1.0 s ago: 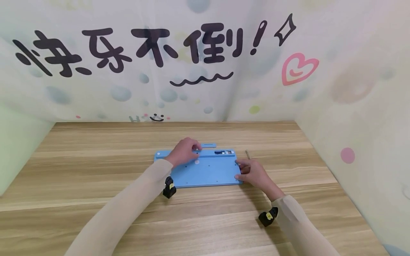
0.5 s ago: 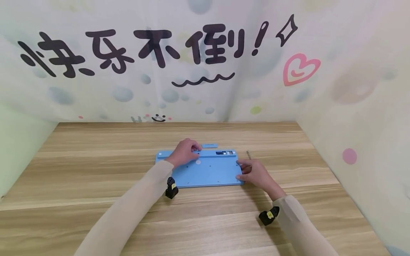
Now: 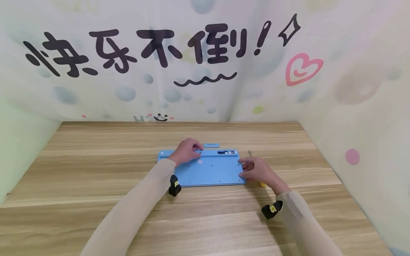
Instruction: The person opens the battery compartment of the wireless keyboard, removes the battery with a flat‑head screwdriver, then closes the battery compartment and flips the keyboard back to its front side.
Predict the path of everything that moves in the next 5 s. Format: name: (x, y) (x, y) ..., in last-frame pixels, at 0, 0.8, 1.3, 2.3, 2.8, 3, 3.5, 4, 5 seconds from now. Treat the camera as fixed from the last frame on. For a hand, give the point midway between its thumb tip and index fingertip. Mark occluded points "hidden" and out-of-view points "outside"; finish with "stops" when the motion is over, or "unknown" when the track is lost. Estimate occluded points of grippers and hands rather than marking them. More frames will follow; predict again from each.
yellow-handled flat-head screwdriver: (256, 169) (256, 169) (256, 169) (252, 169) (250, 169) (250, 168) (249, 166) (247, 163) (242, 154)
right hand: (238, 167) (252, 154) (258, 159) (253, 167) (253, 167) (253, 167) (253, 164) (253, 161) (253, 153)

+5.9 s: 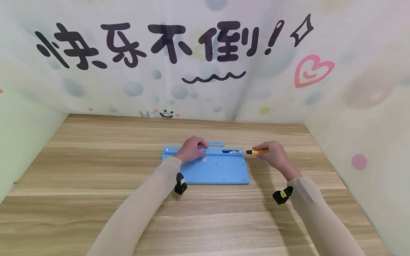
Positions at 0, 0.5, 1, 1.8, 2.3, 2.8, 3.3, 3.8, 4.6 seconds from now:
yellow-handled flat-head screwdriver: (252, 151) (252, 149) (251, 146) (246, 142) (243, 141) (243, 142) (249, 146) (249, 144) (242, 142)
right hand: (254, 152) (253, 150) (252, 146) (248, 140) (246, 134) (247, 134) (251, 144) (251, 143) (249, 137)

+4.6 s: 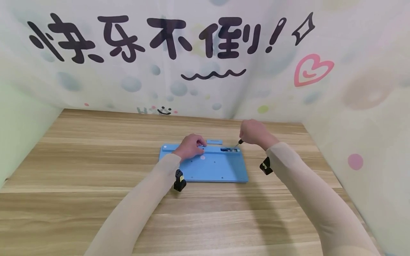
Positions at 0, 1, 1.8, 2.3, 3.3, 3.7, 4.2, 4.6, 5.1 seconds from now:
yellow-handled flat-head screwdriver: (242, 141) (250, 149) (251, 155) (254, 157) (265, 163) stops
left hand: (204, 149) (205, 148) (217, 149) (227, 151) stops
right hand: (248, 136) (251, 149) (252, 157) (255, 160) (262, 164) stops

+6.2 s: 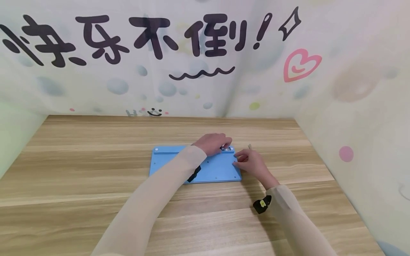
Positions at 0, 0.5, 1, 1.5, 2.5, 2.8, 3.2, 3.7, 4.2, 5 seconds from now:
small battery: (223, 147) (223, 146) (223, 144) (224, 143) (208, 140) (200, 140) (190, 140) (184, 138) stops
left hand: (222, 150) (223, 148) (224, 147) (225, 147) (208, 143) (200, 143) (191, 143) (184, 142) stops

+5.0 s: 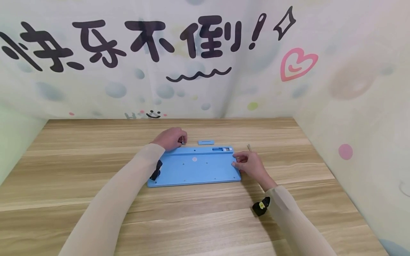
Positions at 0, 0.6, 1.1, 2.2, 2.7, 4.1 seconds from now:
right hand: (232, 160) (232, 160) (232, 161) (232, 160) (232, 148) (207, 138)

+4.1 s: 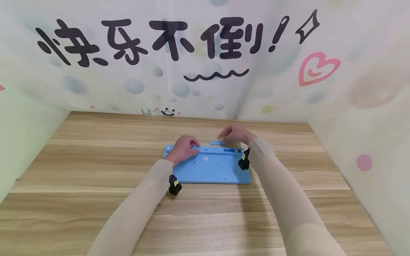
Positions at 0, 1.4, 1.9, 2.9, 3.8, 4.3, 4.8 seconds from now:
blue battery compartment cover: (217, 143) (217, 143) (217, 143) (222, 141) (231, 146) (232, 149) (233, 150)
right hand: (220, 138) (215, 141) (215, 142) (222, 140) (230, 144) (231, 148) (231, 149)

